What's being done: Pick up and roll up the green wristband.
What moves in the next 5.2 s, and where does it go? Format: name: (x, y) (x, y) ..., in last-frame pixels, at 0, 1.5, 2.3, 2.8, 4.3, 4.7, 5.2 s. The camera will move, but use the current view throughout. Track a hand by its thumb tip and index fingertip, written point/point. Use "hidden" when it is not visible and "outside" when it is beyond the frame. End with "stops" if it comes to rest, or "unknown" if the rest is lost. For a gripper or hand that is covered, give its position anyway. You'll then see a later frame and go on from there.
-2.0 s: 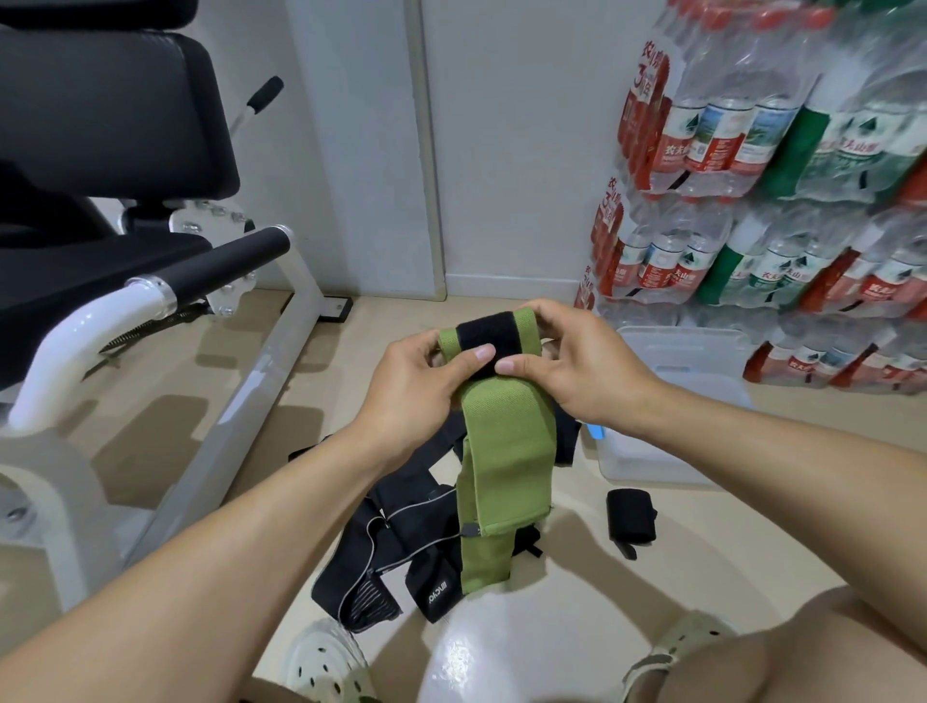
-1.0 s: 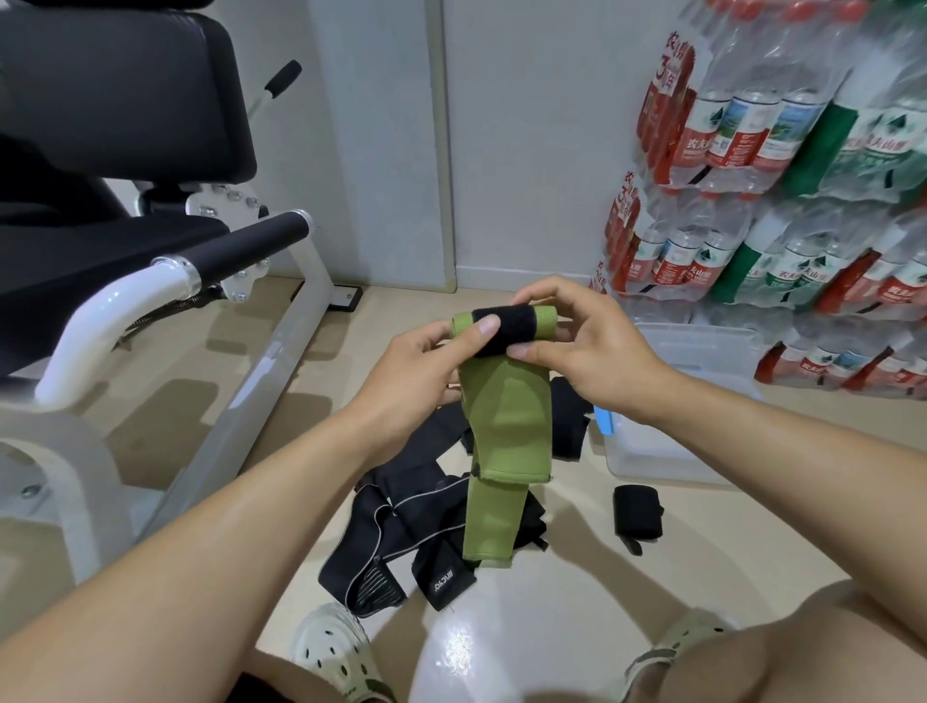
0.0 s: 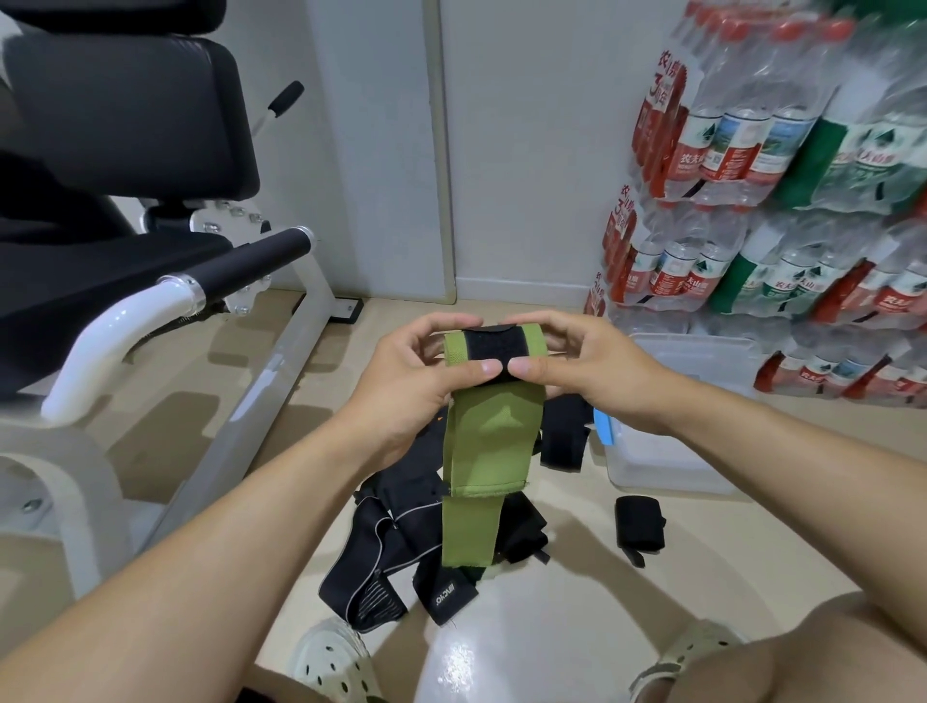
left hand: (493, 374)/(481, 330) (501, 346)/(489, 330) (492, 351)/(487, 332) (493, 373)/(486, 330) (492, 369)/(486, 331) (480, 342)/(485, 347) (489, 362)/(482, 328)
right hand: (515, 364)/(497, 325) (496, 373)/(499, 312) (506, 358)/(504, 307) (512, 360)/(504, 334) (507, 352)/(498, 331) (504, 380)/(505, 338) (507, 358)/(495, 324)

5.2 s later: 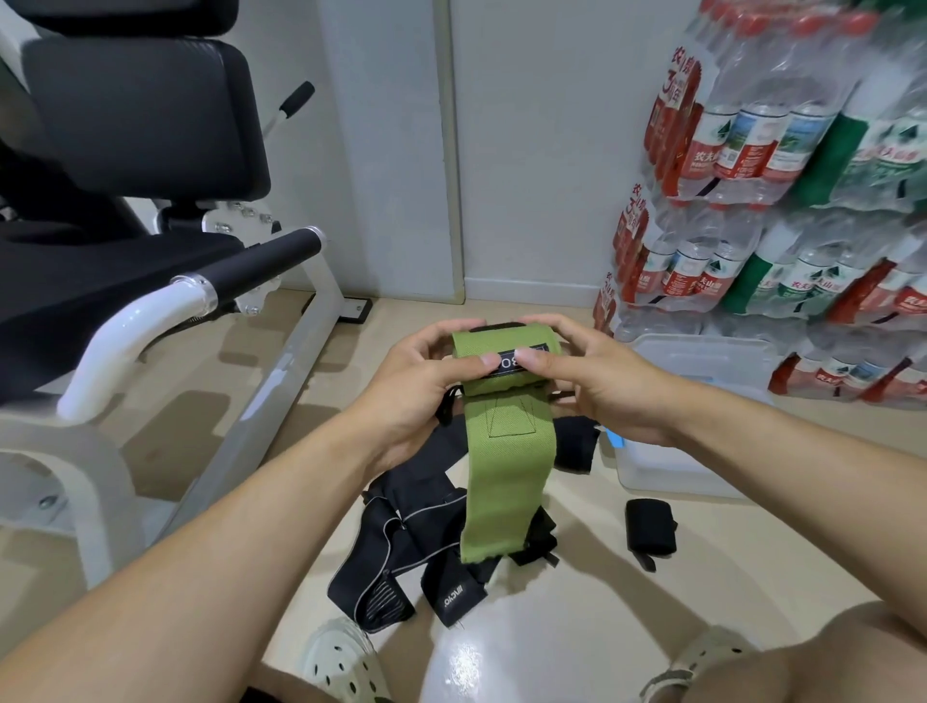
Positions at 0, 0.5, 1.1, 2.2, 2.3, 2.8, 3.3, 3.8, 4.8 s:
green wristband: (507, 417) (507, 417) (499, 366) (489, 388) (500, 398) (485, 416) (485, 426) (488, 407) (496, 395)
left hand: (500, 364)/(493, 329) (494, 356)/(491, 334) (500, 352)/(467, 329) (472, 357)/(476, 324) (485, 365)/(489, 332) (504, 393)/(483, 353) (520, 401)/(486, 347) (482, 346)/(494, 353) (494, 362)/(485, 359)
right hand: (519, 359)/(506, 325) (513, 389)/(511, 322) (469, 396)/(507, 307) (542, 293)/(520, 286) (545, 285)/(523, 280) (493, 339)/(496, 308) (506, 372)/(497, 327) (513, 388)/(499, 335) (514, 356)/(510, 323)

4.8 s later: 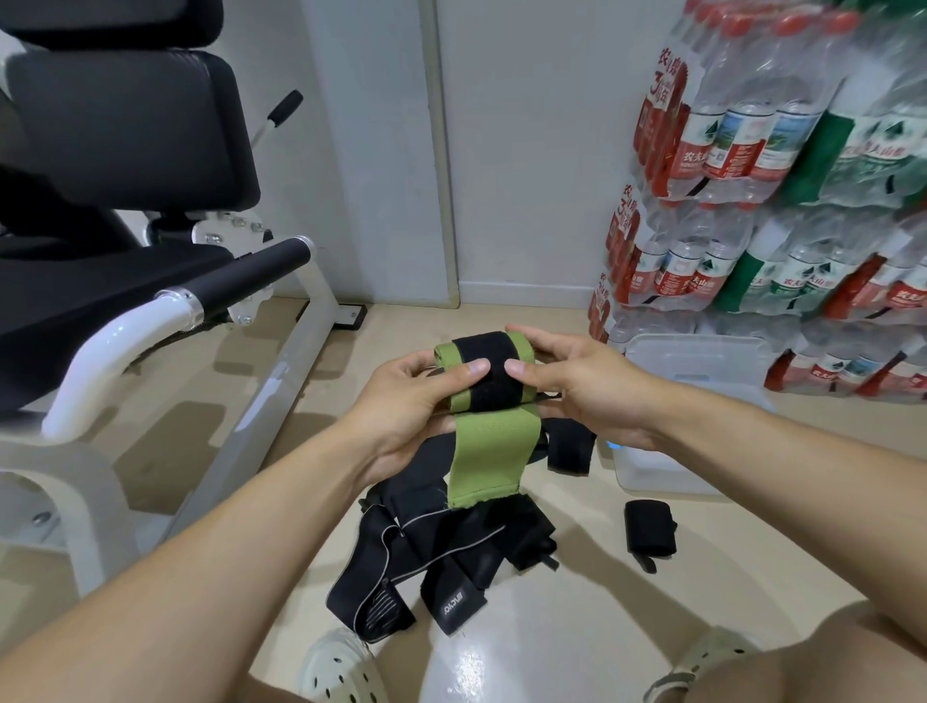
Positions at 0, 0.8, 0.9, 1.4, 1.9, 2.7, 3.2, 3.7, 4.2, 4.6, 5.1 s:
green wristband: (488, 401) (505, 402) (503, 398) (505, 391) (501, 375) (503, 375) (496, 368) (495, 384) (505, 388) (536, 404) (595, 393)
left hand: (485, 369)/(477, 365) (507, 413)/(476, 362) (506, 413)/(479, 363) (495, 372)/(477, 348) (505, 398)/(483, 350) (492, 391)/(479, 343) (462, 345)/(487, 355) (500, 366)/(481, 384) (505, 371)/(497, 376) (538, 464)/(526, 402) (614, 421)/(585, 407)
right hand: (506, 362)/(501, 328) (513, 368)/(502, 347) (511, 369)/(504, 340) (512, 374)/(502, 332) (515, 363)/(507, 342) (513, 343)/(495, 357) (501, 359)/(503, 332) (472, 414)/(488, 313) (496, 427)/(492, 348) (539, 428)/(536, 380) (608, 395)/(594, 372)

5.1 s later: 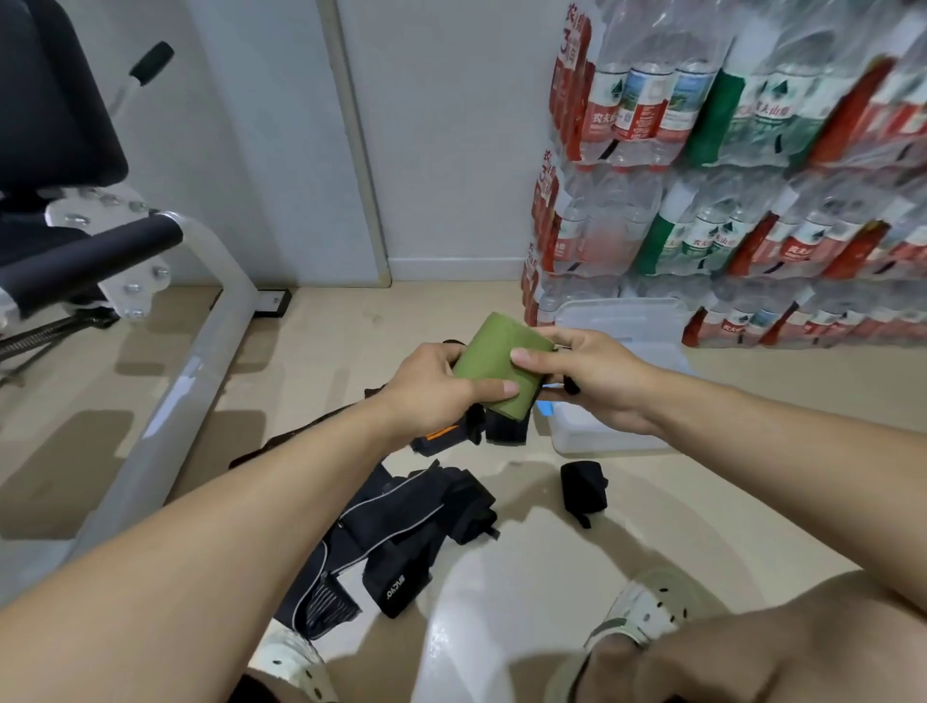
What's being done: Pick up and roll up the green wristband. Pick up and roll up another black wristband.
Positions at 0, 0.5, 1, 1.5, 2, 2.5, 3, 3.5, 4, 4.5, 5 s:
green wristband: (503, 364) (610, 432) (631, 484) (623, 489) (622, 486) (631, 488) stops
black wristband with grey edging: (362, 536) (362, 536) (362, 536) (362, 536) (362, 536) (362, 536) (362, 536) (297, 545) (293, 546) (326, 545) (342, 561)
left hand: (523, 391)/(498, 379) (565, 450)/(531, 402) (579, 440)/(565, 415) (563, 450)/(547, 432) (536, 434)/(523, 421) (418, 455)/(405, 442) (306, 509)/(295, 496) (277, 512)/(269, 500) (279, 505)/(271, 494) (280, 500)/(271, 492) (286, 493)/(278, 485)
right hand: (515, 365)/(506, 342) (590, 436)/(611, 414) (619, 481)/(641, 475) (623, 482)/(647, 476) (641, 479)/(648, 474) (481, 477)/(473, 468) (431, 540)/(410, 481) (348, 543)/(306, 502) (356, 544)/(322, 510) (361, 518)/(358, 519) (364, 551)/(372, 510)

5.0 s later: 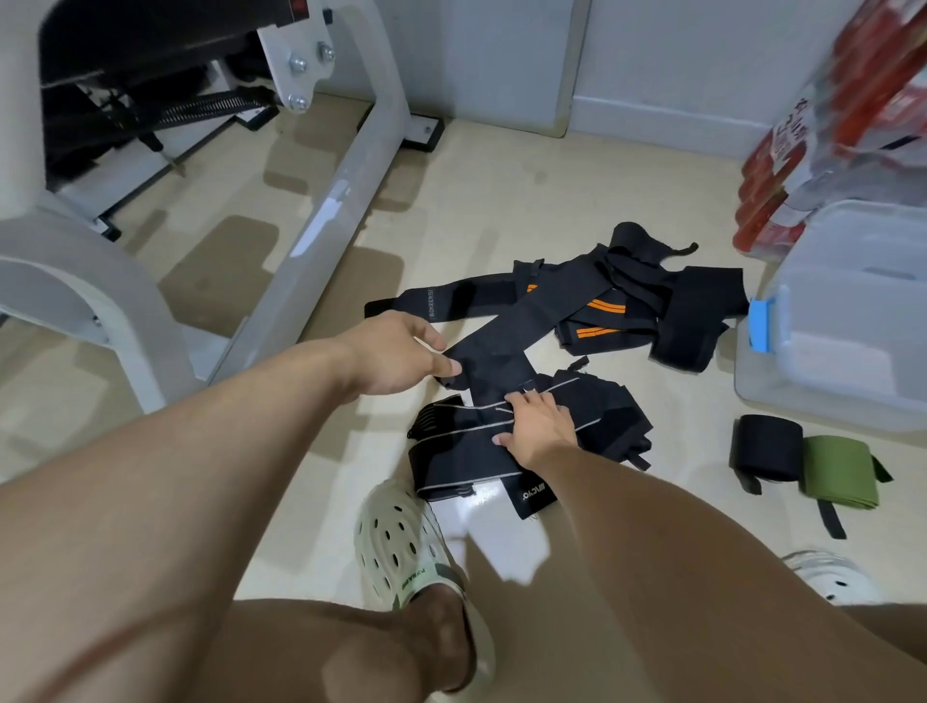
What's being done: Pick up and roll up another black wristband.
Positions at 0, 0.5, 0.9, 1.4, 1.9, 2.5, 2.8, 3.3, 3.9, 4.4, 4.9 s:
black wristband with grey edging: (478, 442) (480, 443) (479, 443) (478, 437) (594, 299) (730, 218) (676, 263) (584, 252) (541, 271) (519, 244) (595, 296)
plain black wristband: (617, 426) (617, 426) (617, 426) (617, 426) (626, 446) (752, 502) (724, 546) (628, 475) (697, 561) (647, 520) (646, 577)
left hand: (459, 364)/(445, 351) (467, 365)/(452, 349) (463, 373)/(448, 355) (464, 361)/(449, 343) (470, 310)/(462, 330) (602, 152)/(611, 263) (641, 100)/(690, 196) (600, 152)/(537, 167) (493, 163)/(359, 112) (457, 160)/(350, 138) (634, 278)/(525, 140)
right hand: (495, 437)/(508, 397) (519, 450)/(510, 403) (525, 446)/(511, 415) (513, 430)/(505, 414) (613, 279)/(636, 248) (872, 63)/outside (765, 163)/(821, 139) (634, 367)/(611, 316) (643, 423)/(609, 396) (639, 381)/(661, 403) (691, 205)/(636, 280)

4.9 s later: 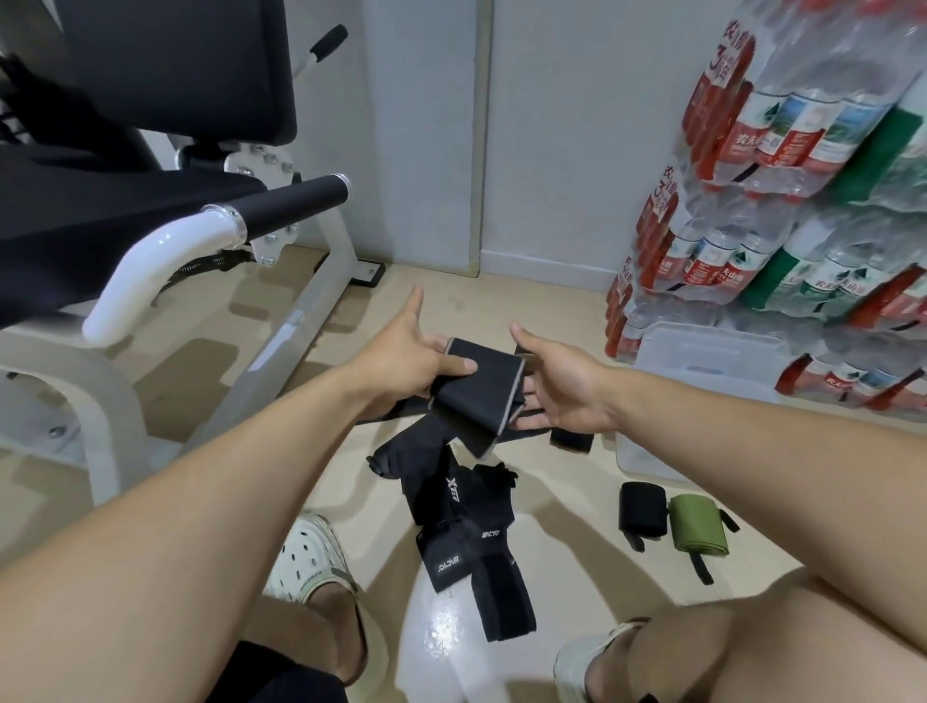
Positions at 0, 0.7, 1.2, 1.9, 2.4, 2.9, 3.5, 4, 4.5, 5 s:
black wristband with grey edging: (478, 388) (460, 393) (468, 357) (484, 382) (491, 389) (482, 388) (487, 374) (473, 391) (469, 419) (509, 459)
left hand: (475, 372)/(414, 295) (444, 324)/(403, 319) (457, 346)/(390, 273) (477, 331)/(422, 273) (456, 312)/(430, 272) (453, 317)/(434, 279) (486, 353)/(464, 298) (445, 297)/(366, 278) (385, 351)/(349, 342) (476, 414)/(459, 321)
right hand: (509, 330)/(489, 375) (475, 413)/(480, 392) (507, 300)/(490, 337) (498, 313)/(505, 307) (513, 300)/(513, 304) (484, 331)/(497, 323) (508, 290)/(499, 299) (484, 379)/(471, 372) (508, 436)/(490, 430) (510, 448)/(475, 428)

